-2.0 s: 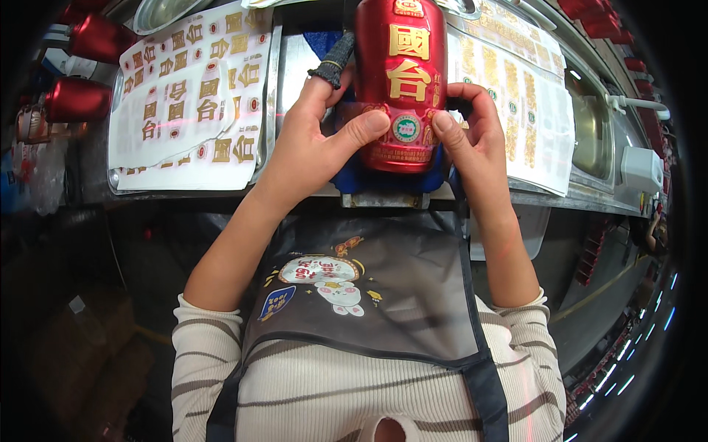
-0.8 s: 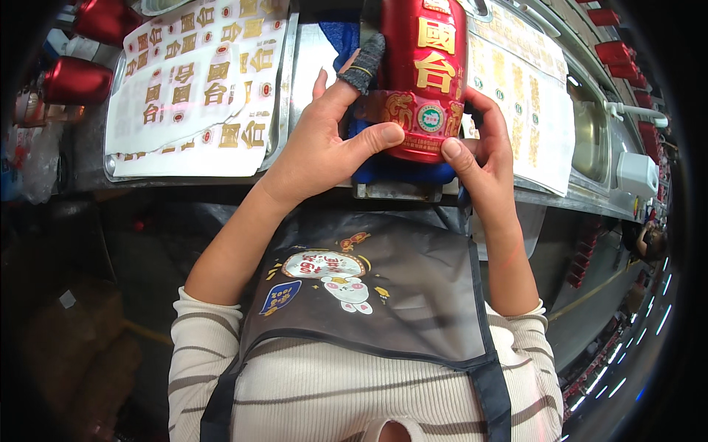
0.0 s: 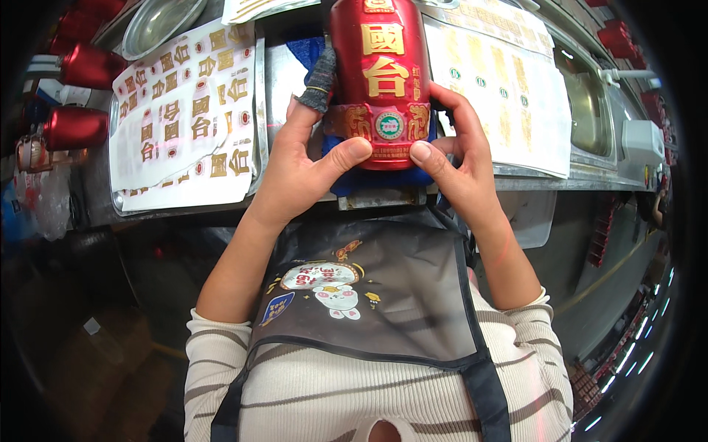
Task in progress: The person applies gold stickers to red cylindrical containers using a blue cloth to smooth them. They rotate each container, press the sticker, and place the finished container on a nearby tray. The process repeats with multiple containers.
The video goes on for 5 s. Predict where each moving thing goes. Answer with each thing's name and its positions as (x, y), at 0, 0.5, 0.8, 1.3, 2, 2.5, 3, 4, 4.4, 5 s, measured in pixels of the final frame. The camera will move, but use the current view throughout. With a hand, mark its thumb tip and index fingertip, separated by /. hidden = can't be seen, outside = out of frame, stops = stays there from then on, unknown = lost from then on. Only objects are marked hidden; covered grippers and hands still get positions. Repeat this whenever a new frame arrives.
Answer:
red bottle with gold lettering: (381, 80) (380, 75) (381, 74) (380, 72) (378, 78) (387, 74) (370, 60) (383, 69) (379, 66) (376, 70)
dark blue scraper card: hidden (476, 138) (436, 149) (463, 137) (397, 185) (482, 139) (465, 156) (445, 164) (480, 143) (471, 132)
left hand: (371, 145)/(344, 78) (401, 122)/(363, 86) (392, 132)/(364, 86) (409, 167)/(383, 131) (372, 189)/(342, 176) (398, 166)/(359, 73) (386, 183)/(337, 83) (365, 115)/(364, 84) (408, 120)/(377, 85) (404, 102)/(372, 81)
right hand: (413, 144)/(426, 87) (480, 123)/(485, 95) (437, 130)/(451, 109) (460, 121)/(482, 96) (412, 199)/(387, 186) (486, 120)/(489, 107) (459, 134)/(461, 126) (426, 164)/(440, 141) (458, 144)/(478, 122) (451, 134)/(469, 113)

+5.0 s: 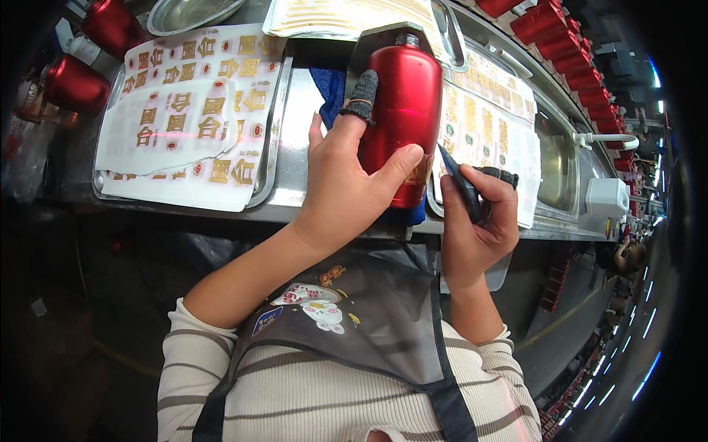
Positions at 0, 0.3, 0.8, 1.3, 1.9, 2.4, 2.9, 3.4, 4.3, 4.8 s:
dark blue scraper card: (460, 185) (406, 201) (406, 184) (439, 200) (429, 188) (450, 188) (435, 215) (436, 218) (416, 177) (453, 188)
left hand: (413, 152)/(387, 126) (395, 145)/(379, 119) (345, 168)/(339, 113) (386, 195)/(394, 120) (371, 202)/(365, 116) (402, 221)/(376, 114) (405, 156)/(363, 129) (412, 166)/(364, 127) (387, 197)/(363, 107) (381, 196)/(361, 117)
right hand: (442, 184)/(463, 170) (400, 221)/(395, 204) (401, 222)/(399, 208) (445, 192)/(459, 180) (441, 173)/(451, 169) (459, 169)/(451, 158) (419, 164)/(424, 171) (414, 163)/(426, 164) (414, 161)/(431, 153) (454, 168)/(462, 164)

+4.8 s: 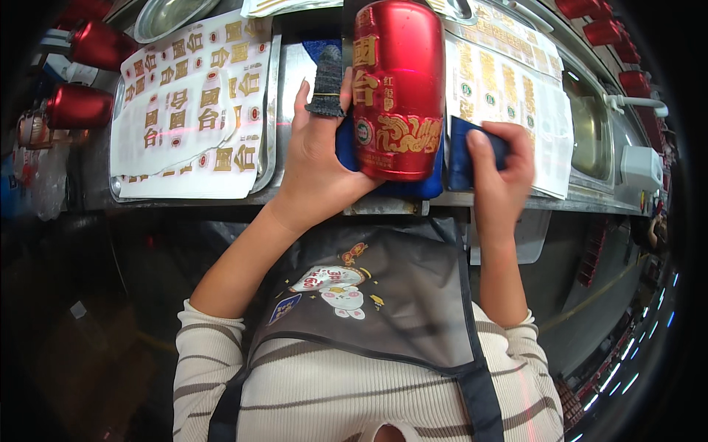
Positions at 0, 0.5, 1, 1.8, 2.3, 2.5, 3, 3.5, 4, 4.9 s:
red bottle with gold lettering: (398, 91) (403, 87) (405, 90) (407, 78) (400, 87) stops
dark blue scraper card: (473, 156) (435, 191) (412, 196) (464, 156) (511, 133) (497, 137) (497, 129) (525, 31) (593, 172) hidden
thin gold strip sticker: hidden hidden hidden hidden hidden hidden outside outside (519, 62) (409, 169)
left hand: (393, 169)/(358, 85) (380, 166)/(400, 124) (397, 163)/(416, 95) (407, 161)/(444, 90) outside outside outside outside (497, 36)/outside (364, 163)/(348, 113)
right hand: (472, 133)/(481, 127) (432, 188)/(446, 178) (425, 205)/(425, 195) (431, 185)/(439, 163) (522, 123)/(520, 104) (517, 115)/(506, 107) (505, 109)/(500, 99) outside (554, 92)/(548, 105) (446, 170)/(454, 178)

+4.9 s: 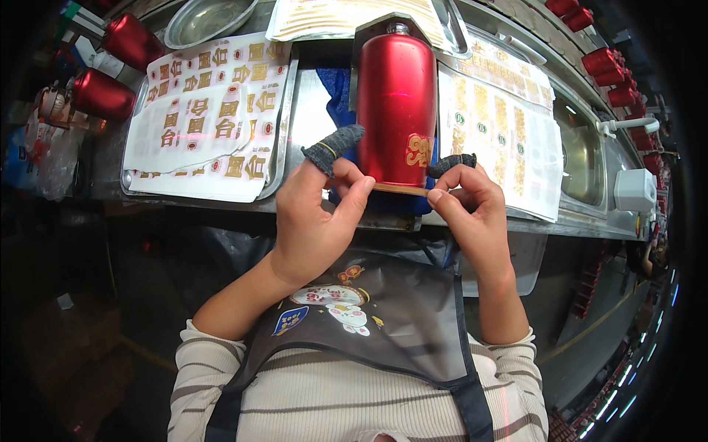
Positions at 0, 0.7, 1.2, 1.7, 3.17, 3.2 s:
left hand: (360, 180)/(349, 134) (384, 181)/(355, 116) (404, 193)/(363, 125) (384, 186)/(362, 127) (372, 225)/(362, 198) (372, 226)/(362, 199)
right hand: (435, 192)/(442, 200) (409, 191)/(434, 198) (412, 188)/(434, 197) (416, 188)/(438, 196) (425, 189)/(437, 194) (427, 190)/(436, 195)

